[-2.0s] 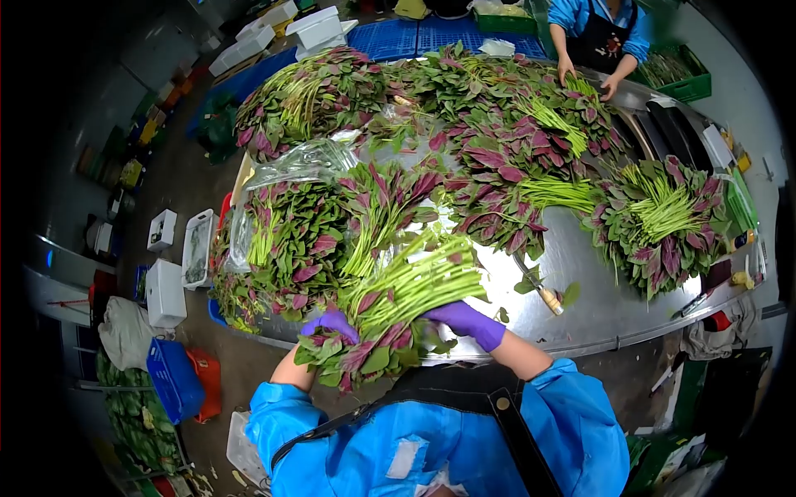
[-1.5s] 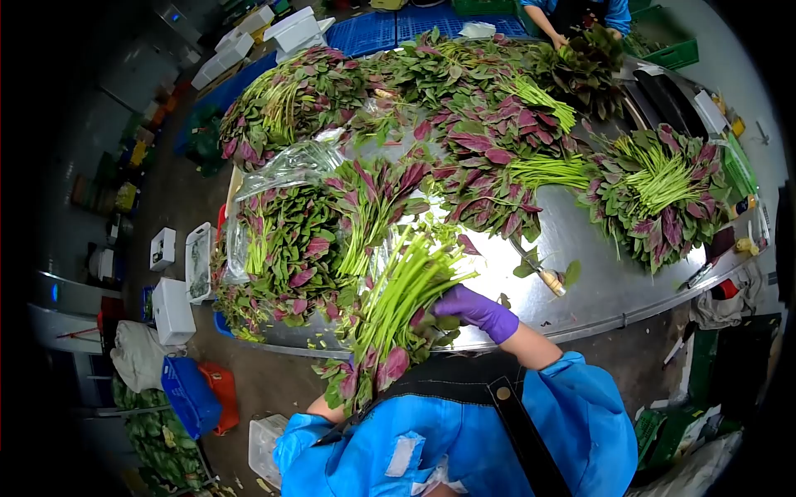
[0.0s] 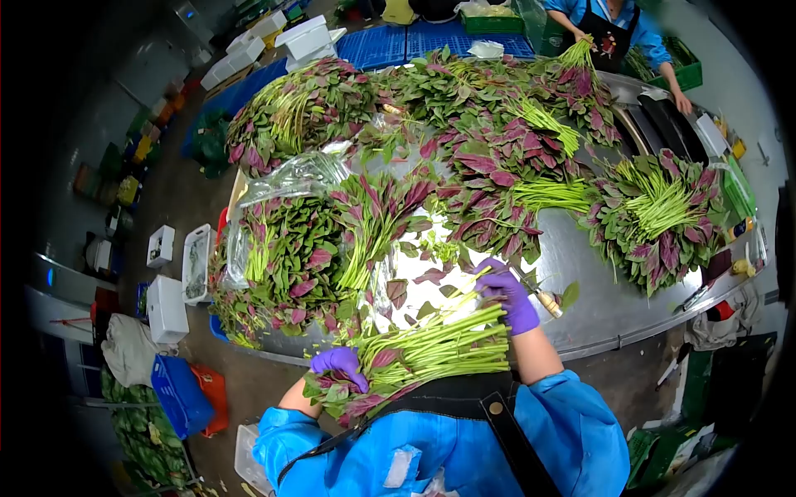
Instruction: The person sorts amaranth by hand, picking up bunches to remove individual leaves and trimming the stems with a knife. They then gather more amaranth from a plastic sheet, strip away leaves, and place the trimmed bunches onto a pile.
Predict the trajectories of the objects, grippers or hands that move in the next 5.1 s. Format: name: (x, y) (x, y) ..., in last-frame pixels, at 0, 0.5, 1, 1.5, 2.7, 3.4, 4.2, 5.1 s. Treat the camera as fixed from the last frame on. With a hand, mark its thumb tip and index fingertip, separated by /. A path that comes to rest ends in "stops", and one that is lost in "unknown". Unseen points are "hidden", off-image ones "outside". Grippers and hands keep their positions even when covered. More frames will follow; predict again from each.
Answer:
bunch of red-green amaranth: (410, 355) (415, 360) (423, 364) (429, 360) (427, 355) (401, 342) (405, 345) (391, 349)
left hand: (367, 391)/(384, 372) (391, 394)/(405, 362) (398, 402)/(407, 365) (396, 404)/(412, 358) (397, 402)/(412, 352) (384, 396)/(405, 358) (387, 395)/(403, 369) (380, 372)/(403, 358)
right hand: (481, 280)/(475, 272) (472, 313)/(460, 295) (456, 334)/(456, 313) (486, 293)/(469, 251) (490, 306)/(482, 299) (494, 277)/(489, 260) (465, 324)/(457, 304) (432, 345)/(425, 319)

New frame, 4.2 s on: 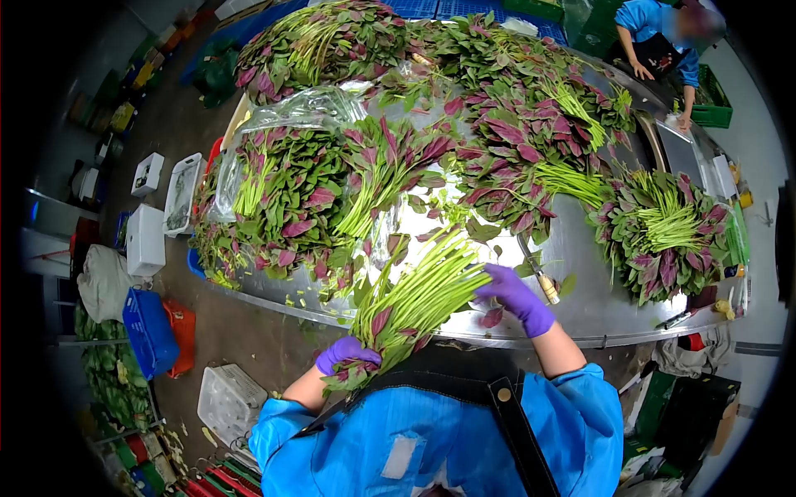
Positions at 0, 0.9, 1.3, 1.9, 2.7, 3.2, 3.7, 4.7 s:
bunch of red-green amaranth: (408, 307) (394, 309) (408, 309) (405, 314) (424, 322) (425, 339) (433, 334) (422, 339)
left hand: (383, 360)/(401, 332) (380, 335)/(404, 321) (379, 353)/(383, 345) (391, 357)/(406, 310) (399, 373)/(420, 333) (400, 372)/(421, 349) (400, 370)/(412, 353) (397, 360)/(421, 320)
right hand: (474, 294)/(468, 271) (441, 311)/(439, 282) (493, 259)/(493, 248) (477, 269)/(477, 262) (516, 248)/(516, 234) (474, 314)/(475, 301) (505, 293)/(496, 272) (497, 360)/(475, 346)

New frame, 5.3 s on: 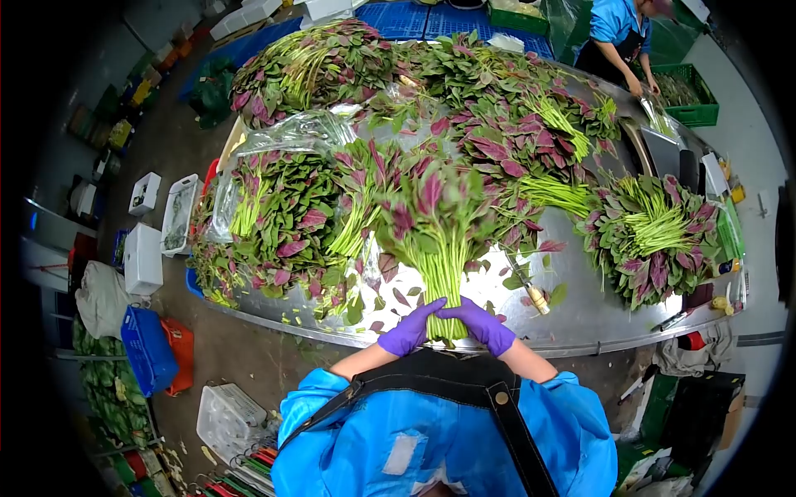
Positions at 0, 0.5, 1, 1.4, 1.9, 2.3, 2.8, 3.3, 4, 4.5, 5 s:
bunch of red-green amaranth: (437, 242) (431, 261) (473, 243) (544, 192) (417, 261) (417, 260) (482, 212) (434, 248) (428, 257) (422, 257) (412, 262)
left hand: (440, 306)/(453, 302) (427, 312)/(438, 306) (400, 301)/(404, 306) (376, 274)/(386, 270) (418, 308)/(429, 309) (404, 310)/(416, 310) (355, 287)/(369, 287) (431, 305)/(440, 307) (420, 296)/(444, 295) (407, 293)/(439, 289) (411, 297)/(436, 294)
right hand: (440, 315)/(433, 300) (442, 325)/(436, 306) (517, 285)/(510, 277) (503, 244)/(505, 221) (424, 314)/(420, 306) (435, 316)/(422, 308) (498, 281)/(484, 260) (441, 311)/(437, 294) (431, 324)/(433, 317) (432, 328)/(446, 326) (419, 271)/(420, 261)

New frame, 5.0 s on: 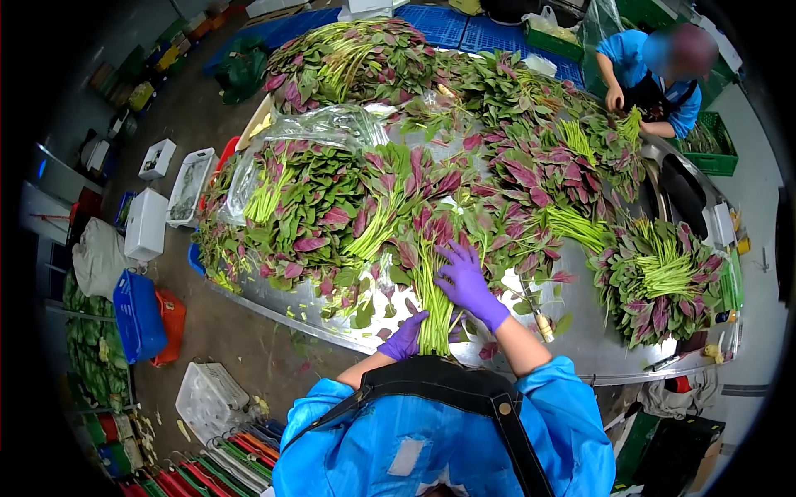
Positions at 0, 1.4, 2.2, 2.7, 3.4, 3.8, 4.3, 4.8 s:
left hand: (427, 311)/(450, 310) (433, 310)/(458, 311) (429, 312)/(458, 312) (430, 312)/(457, 314) (428, 307)/(454, 310) (429, 315)/(456, 320) (444, 318)/(458, 315) (440, 315)/(457, 314)
right hand: (438, 286)/(440, 276) (431, 279)/(439, 258) (435, 270)/(439, 266) (431, 277)/(440, 264) (446, 285)/(448, 279) (442, 332)/(438, 332) (489, 313)/(490, 310) (453, 350)/(449, 345)

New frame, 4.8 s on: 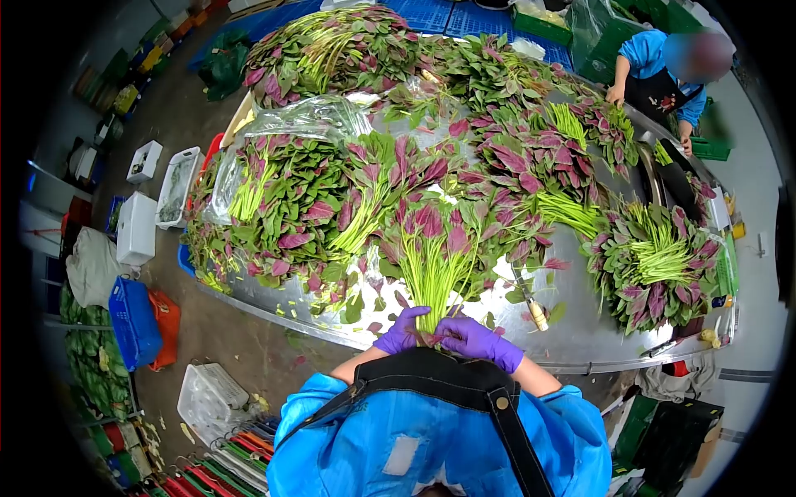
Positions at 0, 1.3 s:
right hand: (444, 344)/(440, 338) (443, 304)/(444, 296)

